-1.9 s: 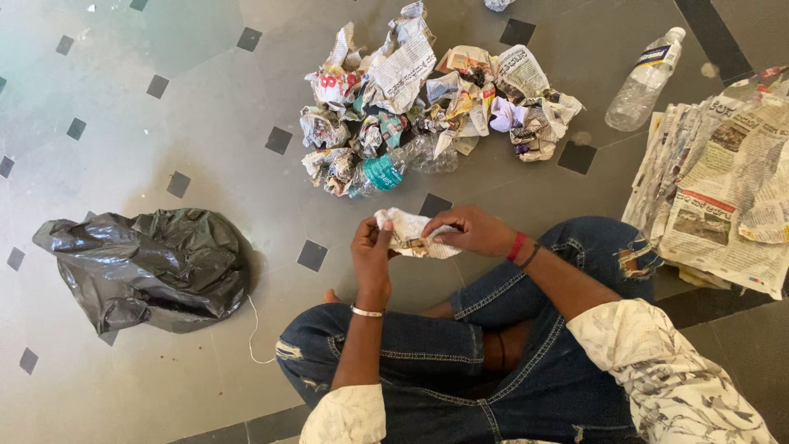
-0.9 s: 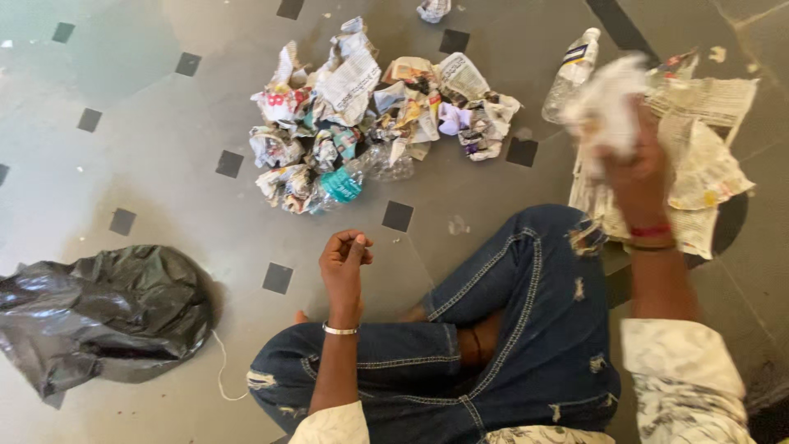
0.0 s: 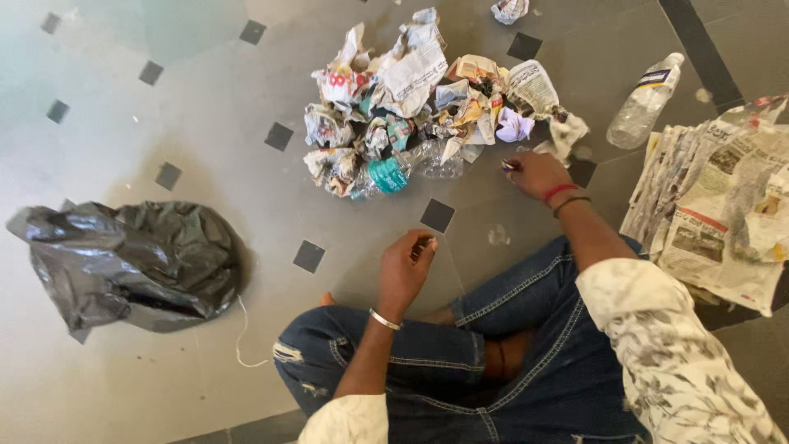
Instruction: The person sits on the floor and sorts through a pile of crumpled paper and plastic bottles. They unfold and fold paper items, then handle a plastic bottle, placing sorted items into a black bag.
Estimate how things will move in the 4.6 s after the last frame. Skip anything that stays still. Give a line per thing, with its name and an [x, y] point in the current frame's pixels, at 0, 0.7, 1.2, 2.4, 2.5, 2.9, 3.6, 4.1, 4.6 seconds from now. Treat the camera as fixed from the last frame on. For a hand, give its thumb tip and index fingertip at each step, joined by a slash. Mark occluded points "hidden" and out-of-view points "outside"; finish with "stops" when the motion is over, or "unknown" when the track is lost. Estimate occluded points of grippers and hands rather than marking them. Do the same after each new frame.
purple candy wrapper: [509, 165] [488, 176] [691, 120] outside stops
newspaper piece with black stripes: [513, 179] [485, 189] [501, 175] [477, 208] [472, 221] [429, 234] [425, 212] [419, 269] [426, 248]
left hand: [435, 245]/[430, 237] [446, 252]/[440, 240] [452, 257]/[446, 242] [453, 267]/[446, 249] [449, 262]/[436, 239] [431, 247]/[421, 235] [371, 227]/[364, 224] [390, 234]/[379, 211] [392, 230]/[394, 229]
right hand: [512, 175]/[510, 164] [495, 174]/[488, 175] [671, 142]/[670, 136] [488, 208]/[482, 188] [480, 219]/[474, 200] [436, 259]/[419, 212] [470, 189]/[464, 181] [451, 256]/[428, 188] [434, 229]/[430, 220]

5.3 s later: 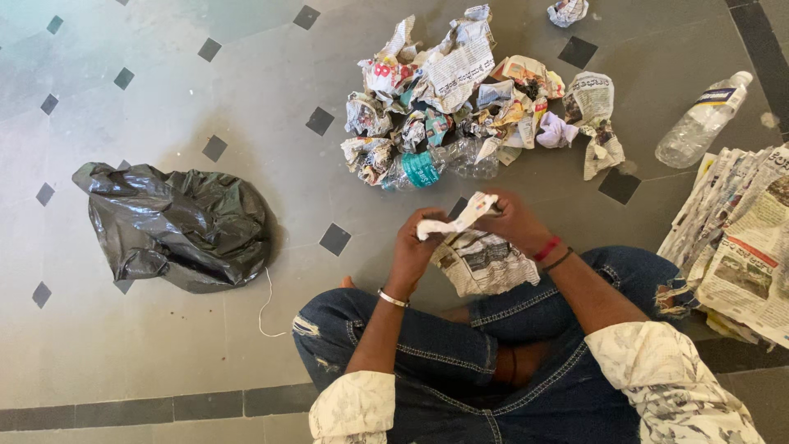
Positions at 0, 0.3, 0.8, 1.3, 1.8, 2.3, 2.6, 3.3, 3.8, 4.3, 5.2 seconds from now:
newspaper piece with black stripes: [475, 247] [475, 259] [455, 245] [458, 198] [436, 191] [437, 174] [528, 127] outside stops
newspaper strip with headline and photos: [594, 120] [594, 120] [594, 120] [594, 120] [594, 120] [594, 120] [594, 120] [594, 120] [598, 112] [566, 132] [470, 230]
left hand: [445, 234]/[443, 218] [450, 233]/[450, 231] [410, 213]/[412, 205] [445, 225]/[445, 220] [405, 207]/[415, 213] [382, 207]/[397, 213] [409, 211]/[416, 210] [449, 217]/[447, 213] [458, 226]/[455, 222] [465, 234]/[461, 229] [469, 244]/[463, 214]
right hand: [468, 223]/[464, 204] [463, 237]/[460, 213] [475, 207]/[468, 193] [471, 227]/[464, 207] [487, 195]/[481, 181] [487, 207]/[484, 172] [569, 178]/[589, 132] outside [572, 176]/[584, 159] [558, 160]/[559, 156] [489, 220]/[489, 214]

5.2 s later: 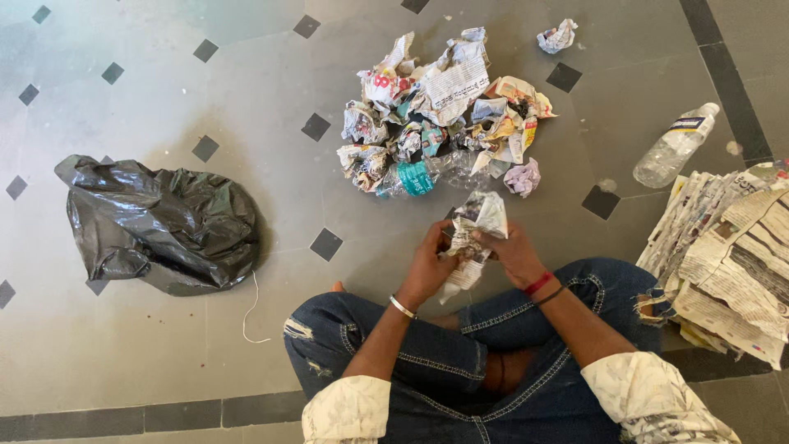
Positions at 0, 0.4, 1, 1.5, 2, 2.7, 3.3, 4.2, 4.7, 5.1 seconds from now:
newspaper strip with headline and photos: [473, 241] [462, 251] [484, 219] [764, 207] outside [753, 223] stops
plain lilac-white paper sheet: [521, 178] [521, 178] [521, 178] [521, 178] [521, 178] [508, 196] [449, 230] [439, 234] [452, 248] [429, 229]
left hand: [456, 256]/[451, 225] [456, 247]/[456, 239] [442, 230]/[444, 240] [454, 233]/[457, 233] [463, 244]/[458, 238] [469, 258]/[460, 238] [422, 224]/[428, 219] [401, 215]/[389, 198] [449, 247]/[449, 234] [410, 223]/[412, 228]
right hand: [476, 232]/[475, 227] [470, 237]/[475, 251] [530, 237]/[528, 197] [695, 216]/[742, 176] [779, 244]/outside [512, 210]/[511, 199] [477, 229]/[473, 224] [463, 242]/[463, 218] [468, 240]/[467, 206] [531, 184]/[512, 190]

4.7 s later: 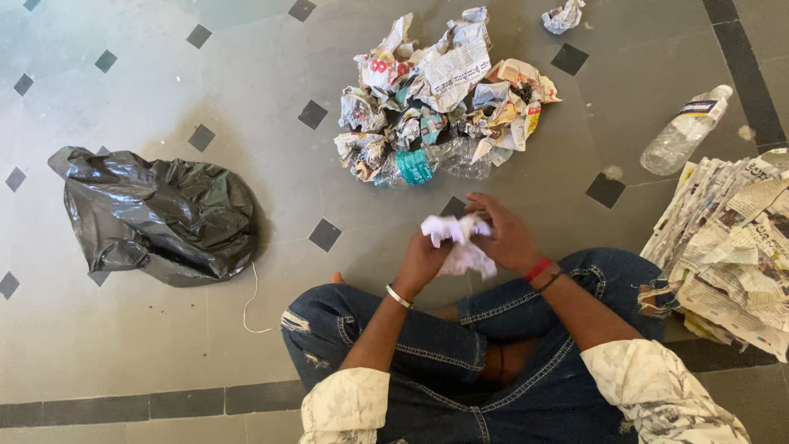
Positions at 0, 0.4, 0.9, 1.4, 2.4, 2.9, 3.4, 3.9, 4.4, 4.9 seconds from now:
plain lilac-white paper sheet: [457, 242] [434, 223] [475, 239] [473, 255] [464, 242] [469, 242] [461, 221] [464, 211] [465, 199] [467, 195]
left hand: [454, 241]/[455, 228] [415, 217]/[417, 221] [436, 224]/[431, 226] [453, 233]/[446, 210] [412, 206]/[416, 228] [426, 212]/[430, 216] [405, 200]/[413, 207] [425, 218]/[420, 222] [416, 206]/[415, 210] [432, 221]/[425, 217]
right hand: [473, 234]/[473, 200] [539, 177]/[520, 183] [511, 193]/[502, 200] [479, 221]/[483, 210] [507, 189]/[517, 213] [497, 206]/[499, 206] [472, 234]/[473, 216] [486, 221]/[490, 218] [485, 230]/[483, 215] [485, 235]/[486, 211]

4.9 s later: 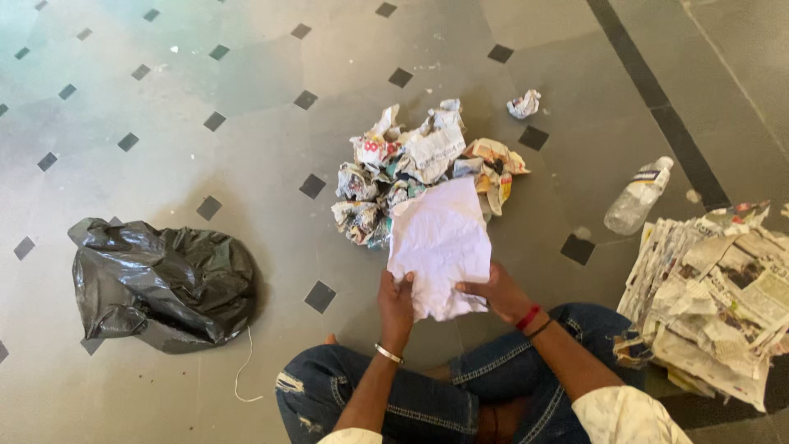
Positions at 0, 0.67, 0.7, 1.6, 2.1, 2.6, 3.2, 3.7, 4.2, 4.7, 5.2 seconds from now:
plain lilac-white paper sheet: [440, 248] [441, 257] [440, 254] [437, 252] [466, 246] [427, 277] [444, 288] [437, 283] [471, 256] [759, 260] [720, 294]
left hand: [410, 273]/[403, 271] [423, 278]/[410, 268] [425, 280]/[410, 267] [403, 264]/[388, 253] [392, 272]/[385, 247] [400, 274]/[370, 238] [415, 275]/[409, 250] [394, 269]/[376, 238] [379, 261]/[362, 241] [399, 255]/[380, 236] [406, 265]/[384, 240]
right hand: [459, 286]/[459, 263] [484, 260]/[473, 251] [486, 258]/[474, 250] [473, 263]/[492, 214] [502, 249]/[506, 218] [469, 293]/[457, 259] [470, 286]/[458, 256] [469, 284]/[463, 244] [495, 260]/[506, 213] [774, 294]/outside [708, 273]/[758, 248]

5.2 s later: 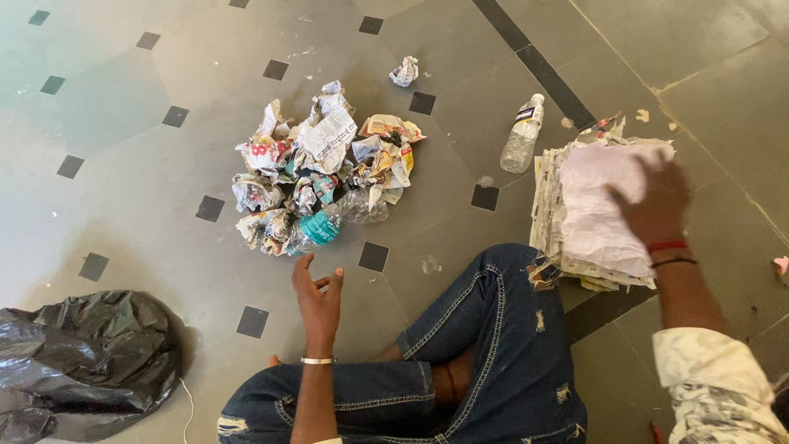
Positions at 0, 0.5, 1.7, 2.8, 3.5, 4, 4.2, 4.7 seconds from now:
plain lilac-white paper sheet: [610, 207] [603, 214] [558, 221] stops
torn newspaper scrap with yellow and red print: [378, 166] [378, 166] [342, 275] [350, 289] [359, 291] [354, 290] [341, 291] [352, 294]
left hand: [339, 270]/[310, 253] [349, 276]/[319, 259] [331, 267]/[331, 261] [323, 269]/[313, 276] [327, 274]/[340, 270] [326, 272]/[336, 272] [297, 273]/[314, 276] [298, 275]/[302, 281]
right hand: [603, 191]/[634, 158] [572, 188]/[609, 161] [389, 289]/[378, 287] [387, 272]/[381, 269] [384, 276]/[381, 279] [384, 290]/[377, 280] [384, 285]/[378, 281] [400, 256]/[401, 252]

